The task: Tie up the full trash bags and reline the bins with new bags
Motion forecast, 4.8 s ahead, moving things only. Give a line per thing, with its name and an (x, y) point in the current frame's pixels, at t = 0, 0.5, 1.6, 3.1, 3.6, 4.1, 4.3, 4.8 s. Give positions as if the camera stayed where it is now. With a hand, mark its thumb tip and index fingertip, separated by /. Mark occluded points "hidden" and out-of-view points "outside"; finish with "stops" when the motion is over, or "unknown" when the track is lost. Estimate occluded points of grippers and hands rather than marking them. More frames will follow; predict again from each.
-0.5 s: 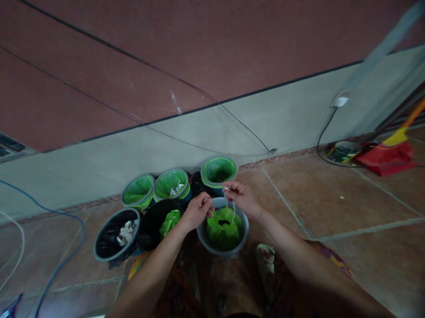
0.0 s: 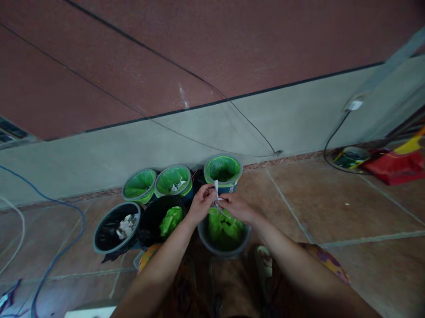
left hand: (217, 195)/(217, 192) (219, 204)/(219, 209) (224, 211)/(225, 214) (222, 212)/(226, 212) (222, 212)/(226, 214) (219, 214)/(222, 217) (215, 213)/(216, 217) (227, 215)/(226, 211)

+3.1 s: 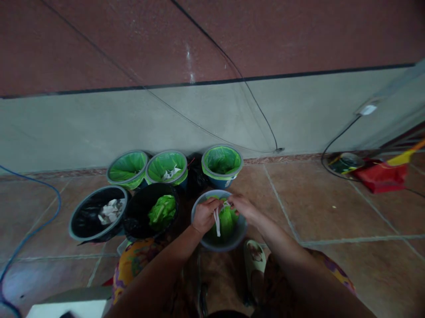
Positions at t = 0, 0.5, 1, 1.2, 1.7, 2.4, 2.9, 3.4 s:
left hand: (221, 207)/(225, 208) (221, 208)/(225, 209) (217, 208)/(220, 212) (212, 207)/(213, 212) (228, 212)/(226, 207) (222, 199)/(220, 205) stops
right hand: (229, 199)/(227, 205) (225, 211)/(222, 212) (241, 210)/(239, 213) (242, 207)/(242, 212) (223, 205)/(229, 211) (223, 205)/(221, 206) (227, 208)/(225, 209) (222, 205)/(215, 207)

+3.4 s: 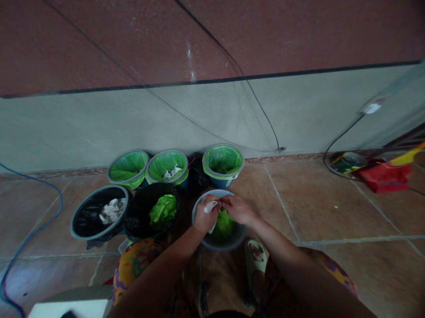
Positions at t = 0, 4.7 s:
filled green drawstring trash bag: (222, 224) (190, 166)
left hand: (217, 204)/(221, 205) (176, 183)/(174, 181)
right hand: (223, 204)/(216, 207) (193, 175)/(193, 165)

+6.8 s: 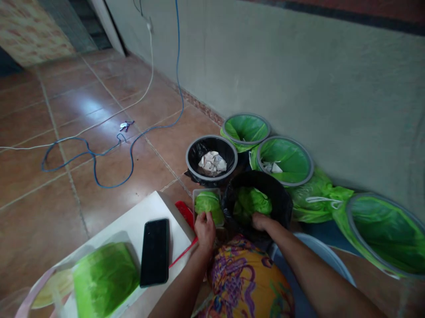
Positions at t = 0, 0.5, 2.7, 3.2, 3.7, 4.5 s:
empty green trash bag: (208, 204) (207, 205) (342, 234) (283, 238) (287, 253) (333, 266)
left hand: (208, 213)/(212, 220) (207, 214)/(211, 217) (219, 209)/(220, 211) (280, 208)/(274, 199) (340, 276)/(330, 273) outside/(383, 278)
right hand: (255, 227)/(253, 227) (218, 212)/(204, 201) outside outside (332, 274)/(327, 250) outside

